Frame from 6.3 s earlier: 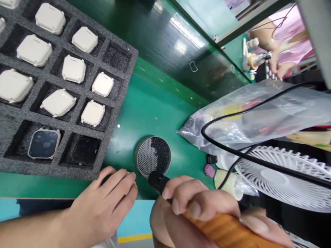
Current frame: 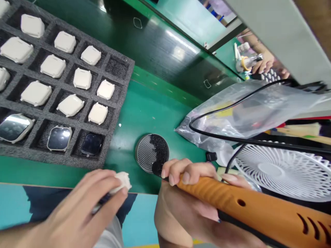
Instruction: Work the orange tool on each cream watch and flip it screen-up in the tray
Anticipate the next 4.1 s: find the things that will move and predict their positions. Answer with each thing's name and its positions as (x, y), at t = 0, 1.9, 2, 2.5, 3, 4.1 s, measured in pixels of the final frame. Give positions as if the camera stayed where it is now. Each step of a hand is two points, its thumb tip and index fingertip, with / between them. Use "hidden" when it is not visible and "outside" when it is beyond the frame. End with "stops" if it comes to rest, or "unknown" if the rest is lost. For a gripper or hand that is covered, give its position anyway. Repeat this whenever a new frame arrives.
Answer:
orange electric screwdriver: (241, 203) (169, 195) (174, 199) (218, 194) (206, 189) (186, 194)
right hand: outside/(228, 177) (197, 192)/(162, 204) (185, 195)/(158, 205) (265, 228)/(214, 174) (227, 192)/(214, 173) (211, 217)/(171, 193)

